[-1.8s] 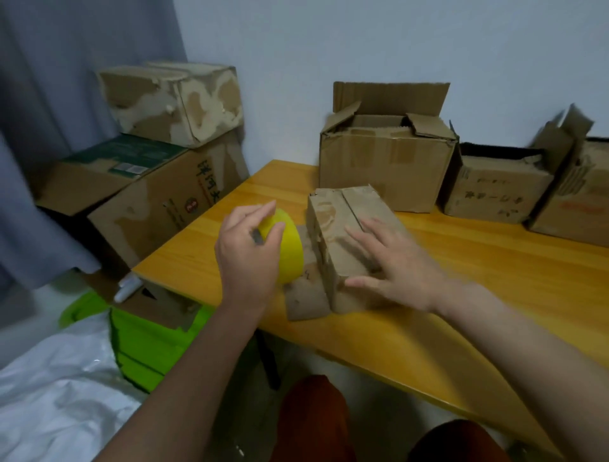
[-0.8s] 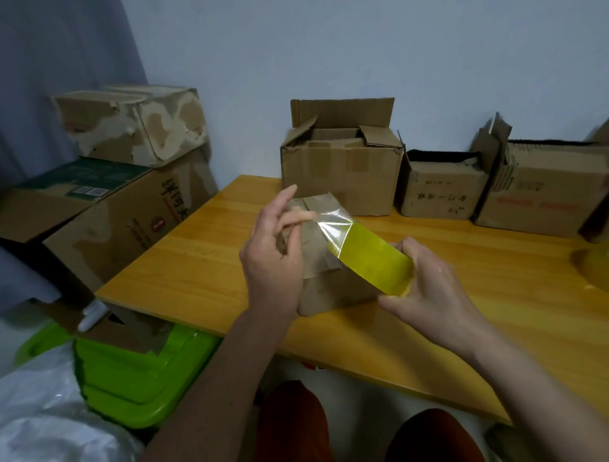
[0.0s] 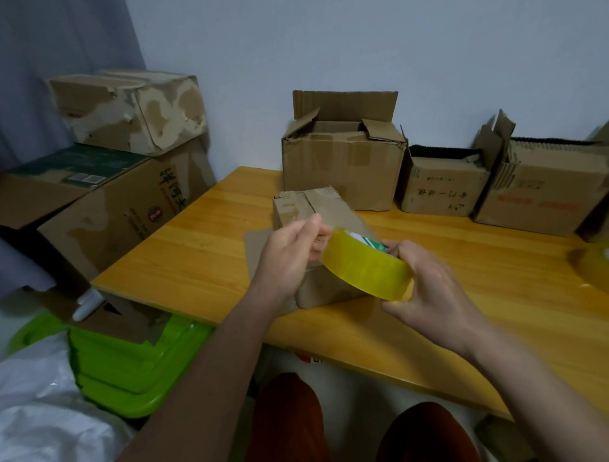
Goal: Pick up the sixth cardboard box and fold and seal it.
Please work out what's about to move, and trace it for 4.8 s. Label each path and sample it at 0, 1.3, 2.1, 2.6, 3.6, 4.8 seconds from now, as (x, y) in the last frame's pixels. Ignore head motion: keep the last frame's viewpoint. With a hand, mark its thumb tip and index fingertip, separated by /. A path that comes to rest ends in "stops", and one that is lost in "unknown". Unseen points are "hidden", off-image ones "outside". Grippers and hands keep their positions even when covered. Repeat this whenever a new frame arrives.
small brown cardboard box: (319, 243) (319, 243) (319, 243) (336, 238) (297, 235) (311, 245)
yellow tape roll with green core: (367, 264) (401, 244) (412, 245) (429, 232) (367, 276) (377, 311)
left hand: (316, 220)/(335, 230) (309, 248)/(283, 195) (290, 252)/(281, 220) (293, 237)/(287, 210) (321, 261)/(327, 241) (352, 276)/(337, 271)
right hand: (372, 299)/(378, 268) (413, 250)/(417, 205) (437, 254)/(426, 214) (453, 226)/(439, 195) (375, 266)/(361, 236) (419, 276)/(408, 271)

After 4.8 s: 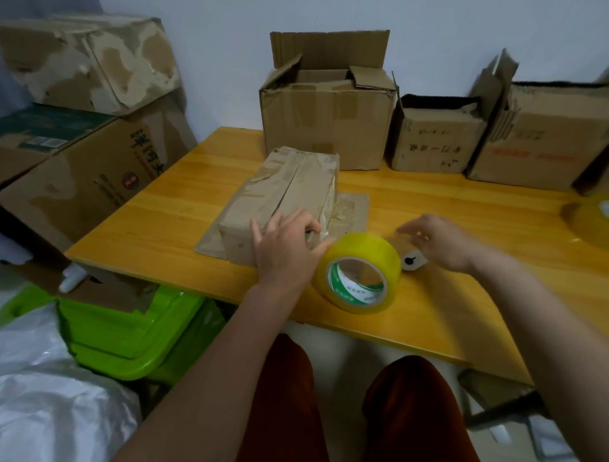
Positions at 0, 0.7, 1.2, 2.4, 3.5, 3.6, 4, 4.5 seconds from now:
small brown cardboard box: (285, 205) (356, 220) (362, 204) (353, 196) (361, 200) (358, 199) stops
yellow tape roll with green core: (359, 272) (325, 326) (308, 284) (347, 286) (344, 288) (341, 286) (342, 298) (367, 300)
small white box cutter: (412, 260) (352, 206) (343, 202) (335, 207) (395, 266) stops
left hand: (333, 237)/(317, 233) (335, 277)/(332, 255) (327, 220)/(303, 185) (317, 244)/(318, 245) (321, 251)/(321, 250) (316, 249)/(317, 247) (314, 257)/(313, 251) (347, 257)/(326, 252)
right hand: (404, 235)/(394, 231) (339, 208)/(344, 213) (334, 200)/(335, 208) (325, 216)/(324, 207) (306, 221)/(296, 195) (307, 225)/(294, 196) (303, 234)/(293, 191) (351, 246)/(360, 254)

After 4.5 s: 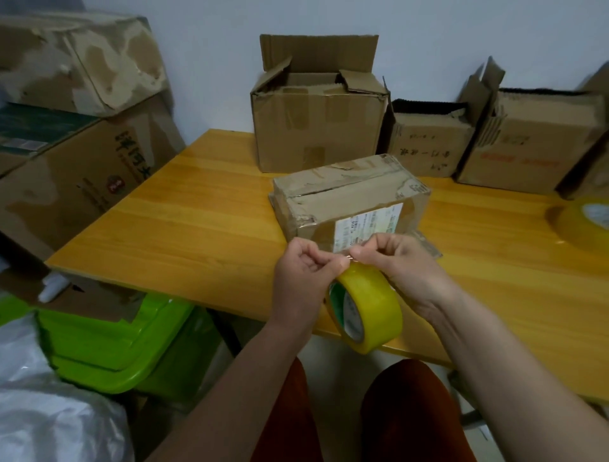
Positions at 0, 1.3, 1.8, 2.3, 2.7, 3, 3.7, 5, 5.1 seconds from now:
small brown cardboard box: (350, 205) (352, 212) (317, 220) (304, 217) (305, 214) (297, 217) (300, 213) (246, 234) (222, 240)
yellow tape roll with green core: (364, 307) (475, 272) (476, 261) stops
left hand: (344, 263)/(323, 258) (318, 194)/(302, 179) (311, 230)/(273, 221) (310, 247)/(307, 219) (309, 280)/(300, 224) (290, 289)/(289, 222) (259, 249)/(282, 215) (277, 197)/(249, 201) (289, 233)/(252, 204)
right hand: (348, 252)/(357, 260) (450, 293)/(452, 253) (347, 186)/(338, 188) (332, 221)/(331, 205) (317, 256)/(323, 202) (300, 259)/(305, 198) (263, 260)/(281, 201) (299, 229)/(300, 214) (301, 221)/(302, 208)

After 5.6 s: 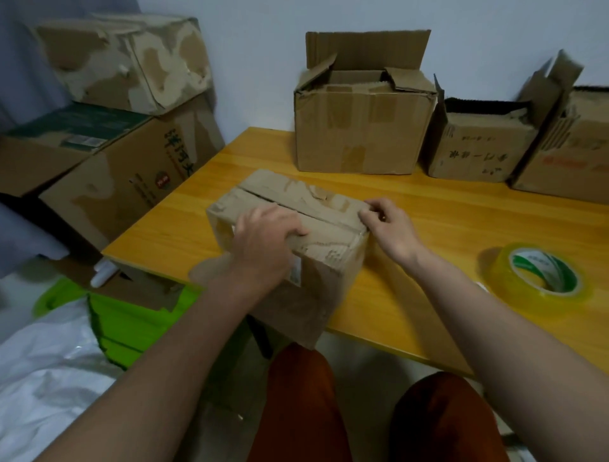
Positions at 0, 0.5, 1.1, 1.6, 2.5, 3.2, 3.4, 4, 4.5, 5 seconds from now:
small brown cardboard box: (290, 238) (371, 224) (385, 209) (387, 212) (387, 212) (387, 212) (387, 212) (387, 212) (383, 211) (375, 214)
yellow tape roll with green core: (539, 278) (539, 278) (539, 278) (543, 279) (550, 250) (533, 243) (523, 250) (484, 257) (466, 268) (435, 284)
small white box cutter: (481, 287) (481, 287) (492, 313) (564, 339) stops
left hand: (294, 232)/(308, 223) (362, 257)/(398, 240) (370, 244)/(394, 227) (475, 281)/(479, 246) (493, 229)/(500, 231) (429, 249)/(429, 249) (386, 248)/(384, 248) (326, 217)/(327, 228) (330, 230)/(315, 240) (363, 220)/(323, 219)
right hand: (361, 209)/(363, 201) (432, 247)/(435, 237) (471, 303)/(477, 295) (559, 320)/(567, 278) (556, 286)/(569, 235) (560, 257)/(577, 216) (551, 268)/(562, 213) (509, 251)/(488, 202) (468, 252)/(454, 210) (419, 273)/(412, 230)

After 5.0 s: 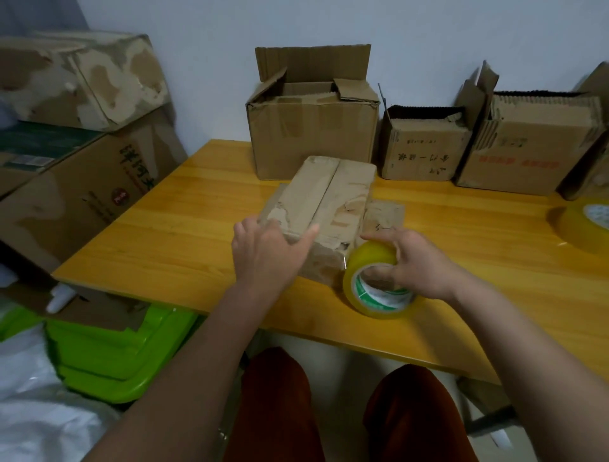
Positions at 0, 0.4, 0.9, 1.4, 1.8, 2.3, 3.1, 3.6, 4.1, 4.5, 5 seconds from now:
small brown cardboard box: (322, 217) (342, 218) (384, 220) (380, 216) (376, 216) (376, 216) (376, 216) (376, 216) (376, 216) (373, 216) (371, 216)
yellow tape roll with green core: (381, 279) (384, 306) (364, 311) (360, 278) (368, 276) (352, 286) (364, 304) (362, 304) (362, 303) (363, 304) (350, 318)
small white box cutter: (492, 319) (492, 319) (492, 319) (481, 308) (473, 301) (412, 268) (353, 222) (358, 244) (425, 285) hidden hidden
left hand: (309, 223)/(275, 225) (356, 266)/(294, 217) (343, 251)/(320, 191) (343, 243)/(331, 194) (342, 237)/(283, 220) (331, 248)/(333, 261) (366, 265)/(336, 260) (333, 262)/(331, 252) (342, 264)/(326, 263) (338, 264)/(326, 257) (328, 273)/(320, 259)
right hand: (364, 269)/(358, 229) (369, 292)/(352, 269) (350, 274)/(349, 274) (450, 294)/(460, 288) (453, 295)/(466, 301) (395, 255)/(383, 258) (348, 225)/(345, 227) (359, 246)/(348, 240) (429, 291)/(430, 279) (329, 236)/(321, 213) (330, 233)/(324, 210)

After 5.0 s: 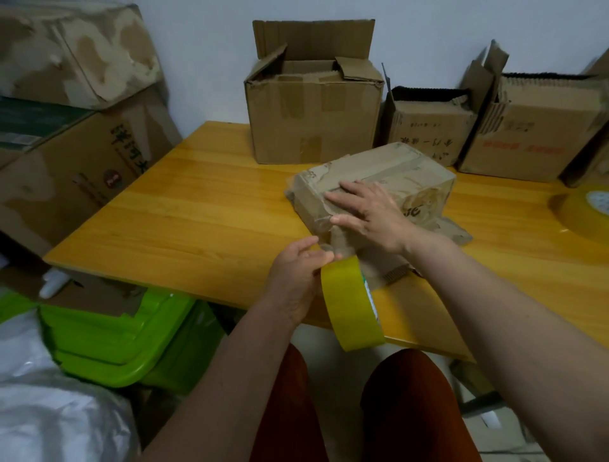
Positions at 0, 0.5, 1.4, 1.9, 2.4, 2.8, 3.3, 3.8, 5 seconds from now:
small brown cardboard box: (374, 200) (376, 199) (386, 207) (351, 213) (325, 227) (325, 223) (324, 220) (322, 217) (319, 217)
yellow tape roll with green core: (351, 303) (372, 302) (498, 265) (528, 254) (515, 256) stops
left hand: (330, 257)/(321, 243) (357, 255)/(356, 241) (398, 169)/(374, 168) (360, 216)/(305, 208) (316, 219)/(303, 222) (293, 215)/(319, 212) (315, 233)/(326, 227) (331, 285)/(324, 229) (323, 237)/(310, 225)
right hand: (332, 217)/(326, 193) (362, 250)/(372, 255) (477, 274)/(498, 214) (482, 253)/(484, 220) (449, 263)/(444, 251) (359, 186)/(347, 188) (342, 247)/(342, 217) (307, 261)/(323, 203) (373, 223)/(369, 203)

